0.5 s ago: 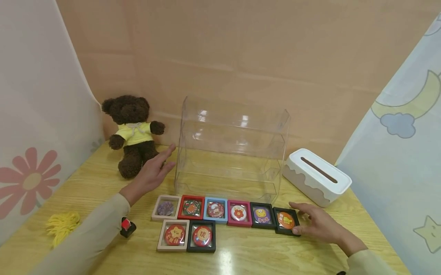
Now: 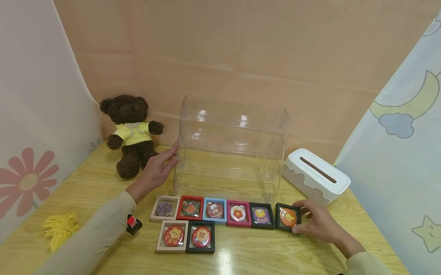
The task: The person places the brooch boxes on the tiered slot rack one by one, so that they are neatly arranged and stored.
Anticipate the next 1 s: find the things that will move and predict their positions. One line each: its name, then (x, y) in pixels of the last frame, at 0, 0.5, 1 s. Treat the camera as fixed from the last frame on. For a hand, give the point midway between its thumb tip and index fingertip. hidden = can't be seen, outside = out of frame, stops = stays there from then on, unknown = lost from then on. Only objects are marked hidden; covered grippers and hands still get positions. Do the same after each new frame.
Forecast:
black box with orange brooch: (288, 218) (289, 216) (296, 203)
right hand: (297, 221) (299, 214) (313, 198)

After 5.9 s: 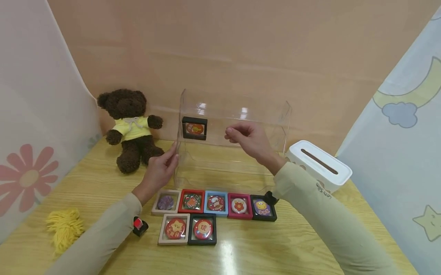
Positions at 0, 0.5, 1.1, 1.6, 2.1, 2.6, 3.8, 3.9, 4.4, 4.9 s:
black box with purple brooch: (263, 207) (263, 207) (263, 207) (262, 207) (262, 207) (264, 210) (270, 206) (271, 205) (273, 200) (273, 185)
right hand: (229, 131) (263, 164) (279, 201) (276, 208) (276, 209) (278, 211) (286, 205) (287, 204) (290, 198) (290, 183)

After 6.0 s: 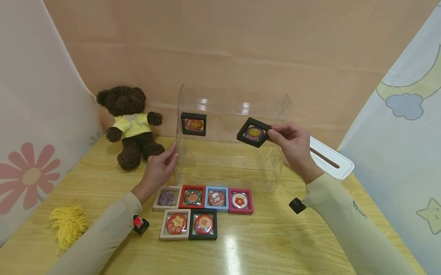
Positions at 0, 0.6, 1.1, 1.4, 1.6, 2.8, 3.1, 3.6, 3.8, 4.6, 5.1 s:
black box with purple brooch: (254, 133) (247, 121) (240, 121) (235, 123) (233, 124) (227, 127) (224, 127) (220, 127) stops
right hand: (274, 131) (264, 119) (257, 118) (251, 119) (249, 120) (241, 120) (239, 120) (235, 120) (235, 120) (239, 119) (247, 134)

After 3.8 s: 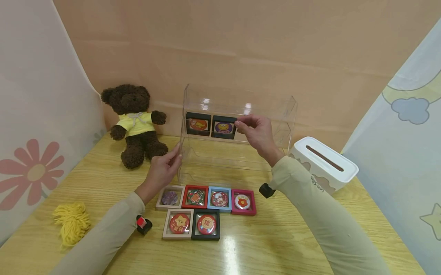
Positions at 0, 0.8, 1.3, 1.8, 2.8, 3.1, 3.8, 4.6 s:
right hand: (239, 121) (244, 120) (252, 136) (260, 161) (263, 192) (262, 197) (258, 203) (257, 205)

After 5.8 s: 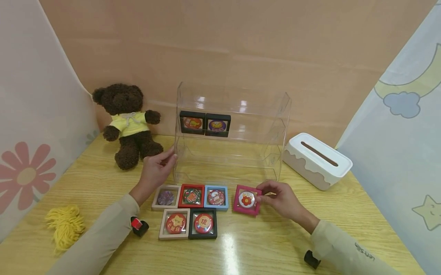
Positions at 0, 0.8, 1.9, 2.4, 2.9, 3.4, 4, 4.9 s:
pink box with flower brooch: (247, 200) (250, 198) (254, 192) (258, 183) (259, 165) (262, 151) (260, 136) (253, 121)
right hand: (260, 197) (263, 192) (271, 187) (275, 177) (279, 161) (282, 149) (281, 134) (272, 117)

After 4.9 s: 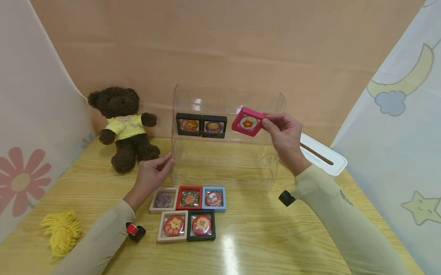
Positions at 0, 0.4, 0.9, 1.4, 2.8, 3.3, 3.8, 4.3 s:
pink box with flower brooch: (249, 122) (245, 121) (242, 121) (240, 125) stops
right hand: (268, 117) (262, 116) (258, 115) (254, 119) (255, 121) (259, 122) (249, 141) (241, 161)

